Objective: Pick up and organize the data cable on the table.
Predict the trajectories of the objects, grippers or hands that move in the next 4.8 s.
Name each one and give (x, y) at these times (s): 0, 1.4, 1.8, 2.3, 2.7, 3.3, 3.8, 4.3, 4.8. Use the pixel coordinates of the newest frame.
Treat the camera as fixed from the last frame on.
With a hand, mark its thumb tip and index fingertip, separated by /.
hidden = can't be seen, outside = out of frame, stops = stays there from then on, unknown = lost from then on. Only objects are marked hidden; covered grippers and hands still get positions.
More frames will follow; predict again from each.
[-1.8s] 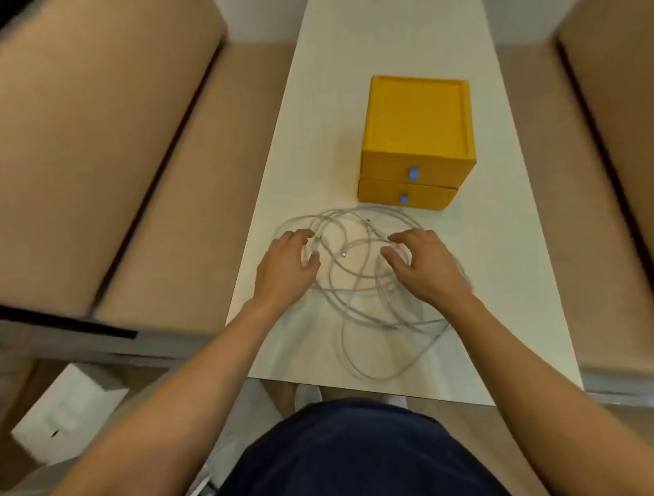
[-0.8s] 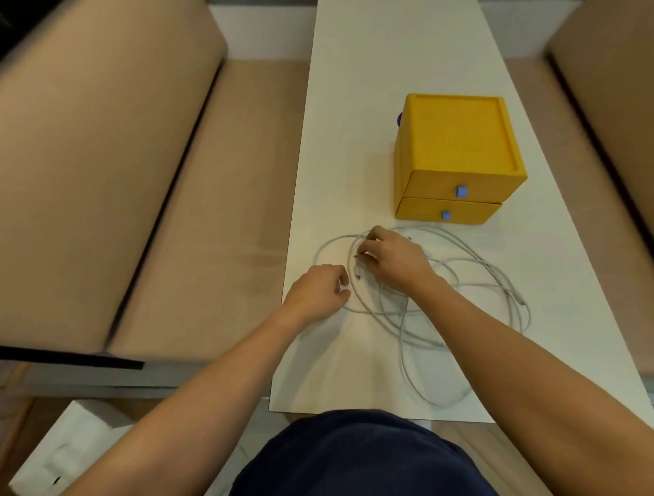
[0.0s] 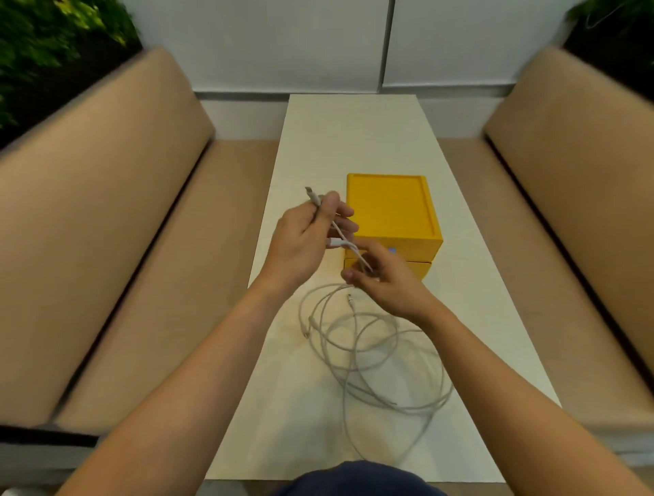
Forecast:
bunch of white data cables: (363, 343) (405, 343) (397, 348) (381, 340) (385, 344) (394, 331) (385, 331) (379, 351) (359, 363)
left hand: (332, 194)/(349, 219) (253, 158)/(275, 170) (238, 145)/(278, 161) (119, 110)/(154, 124) (373, 264)/(376, 264) (203, 118)/(220, 138) (321, 248)/(320, 262) (300, 232)/(316, 242) (255, 225)/(279, 220)
right hand: (343, 271)/(341, 250) (505, 158)/(492, 160) (440, 322)/(421, 309) (395, 300)/(418, 319) (383, 264)/(371, 263) (393, 299)/(400, 312) (453, 244)/(446, 253) (368, 282)/(354, 245) (310, 293)/(305, 307)

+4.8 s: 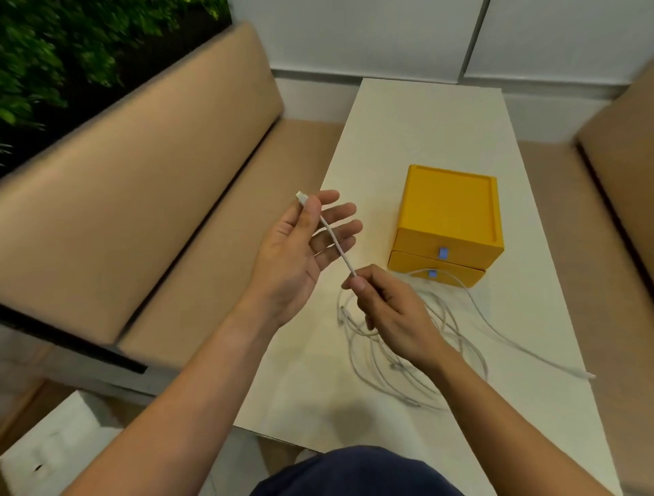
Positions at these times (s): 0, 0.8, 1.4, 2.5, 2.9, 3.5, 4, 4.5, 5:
bunch of white data cables: (393, 353) (398, 347) (403, 309) (368, 343) (372, 347) (370, 348) (366, 337) (405, 325) (414, 328)
left hand: (313, 200)/(337, 199) (308, 218)/(327, 236) (341, 200)/(360, 214) (355, 199)/(378, 194) (322, 186)/(347, 196) (308, 203)/(332, 217) (294, 216)/(315, 227) (334, 196)/(355, 209) (342, 190)/(365, 198)
right hand: (354, 276)/(347, 289) (352, 314)/(358, 316) (431, 223)/(437, 212) (367, 219)/(368, 210) (340, 271)/(359, 262) (342, 303)/(332, 305) (344, 285)/(342, 284) (497, 85)/(516, 67) (457, 88)/(470, 69)

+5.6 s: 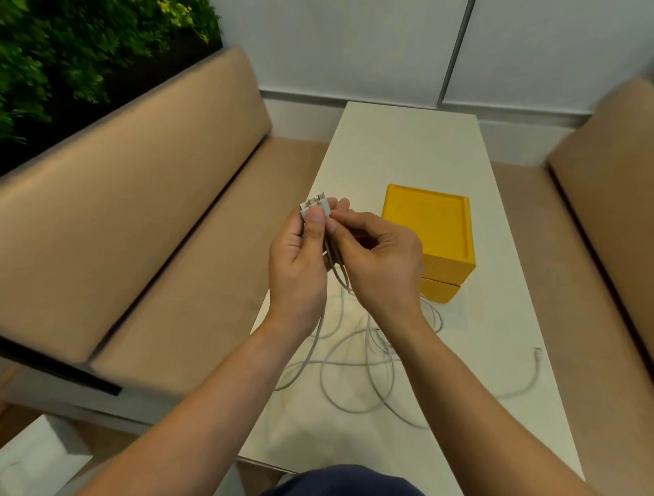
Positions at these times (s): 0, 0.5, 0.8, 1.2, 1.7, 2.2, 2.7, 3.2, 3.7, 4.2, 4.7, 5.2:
bunch of white data cables: (366, 343) (369, 342) (366, 335) (373, 329) hidden hidden hidden hidden hidden hidden (391, 308) (362, 303)
left hand: (312, 210)/(334, 206) (319, 212)/(337, 205) (315, 199)/(329, 199) (265, 159)/(293, 155) unknown
right hand: (332, 222)/(329, 206) (336, 220)/(335, 211) (330, 238)/(355, 212) (428, 295)/(428, 284) unknown

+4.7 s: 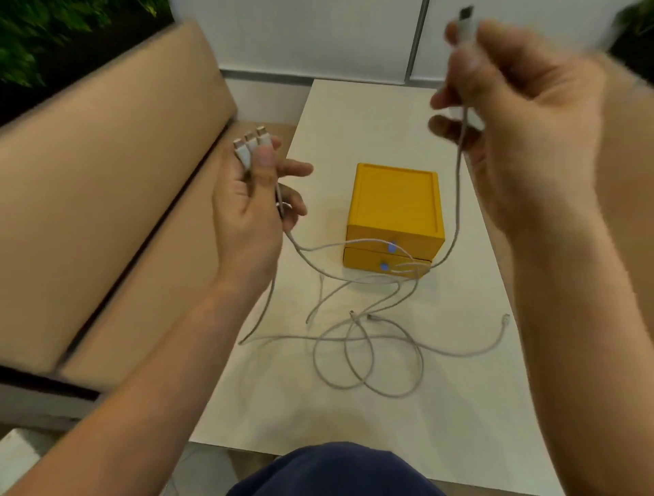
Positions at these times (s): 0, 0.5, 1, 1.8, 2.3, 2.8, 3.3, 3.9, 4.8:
bunch of white data cables: (358, 286) (328, 283) (331, 282) hidden hidden hidden hidden (322, 264) (343, 259)
left hand: (256, 145)/(275, 149) (286, 171)/(303, 153) (292, 164)/(305, 154) unknown
right hand: (451, 98)/(450, 82) (314, 171)/(316, 160) (306, 172)/(307, 149) unknown

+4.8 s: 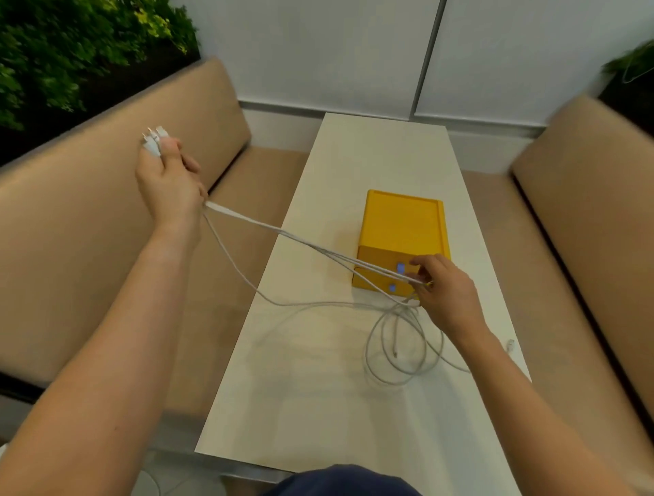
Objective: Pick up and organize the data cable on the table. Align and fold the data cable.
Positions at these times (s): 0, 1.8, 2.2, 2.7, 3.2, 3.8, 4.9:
bunch of white data cables: (358, 276) (364, 304) (375, 301) (367, 316) (363, 323) (342, 321) (339, 329)
left hand: (160, 142)/(179, 153) (294, 160)/(290, 176) (307, 211)/(298, 218) (287, 196)/(280, 199) (322, 216)/(321, 219) (343, 197)/(351, 201) (324, 236)/(338, 224)
right hand: (410, 280)/(410, 267) (443, 195)/(413, 223) (467, 143)/(471, 140) (477, 164)/(482, 168) (487, 233)/(492, 235) (326, 268)/(321, 258) (338, 276)/(333, 283)

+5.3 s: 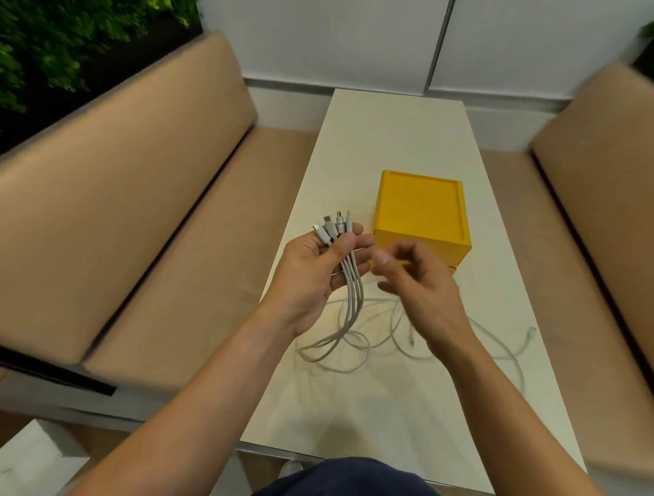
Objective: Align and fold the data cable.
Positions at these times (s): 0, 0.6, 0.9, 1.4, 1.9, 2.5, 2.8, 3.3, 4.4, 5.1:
bunch of white data cables: (353, 312) (339, 302) (344, 310) (376, 333) (395, 342) (418, 328) (420, 332) (441, 241) (396, 330) (330, 322)
left hand: (350, 236)/(363, 231) (342, 224)/(354, 219) (301, 211)/(309, 205) (326, 231)/(331, 221) (327, 231)/(342, 227) (369, 240)/(368, 202) (379, 279)/(346, 288) (325, 236)/(305, 258) (322, 312)/(320, 326) (311, 325)/(299, 330)
right hand: (376, 252)/(378, 252) (330, 209)/(329, 197) (324, 256)/(315, 271) (346, 260)/(339, 283) (363, 273)/(354, 295) (366, 258)/(368, 280) (356, 274)/(372, 283) (460, 215)/(491, 243) (384, 341)/(390, 273) (332, 326)/(332, 327)

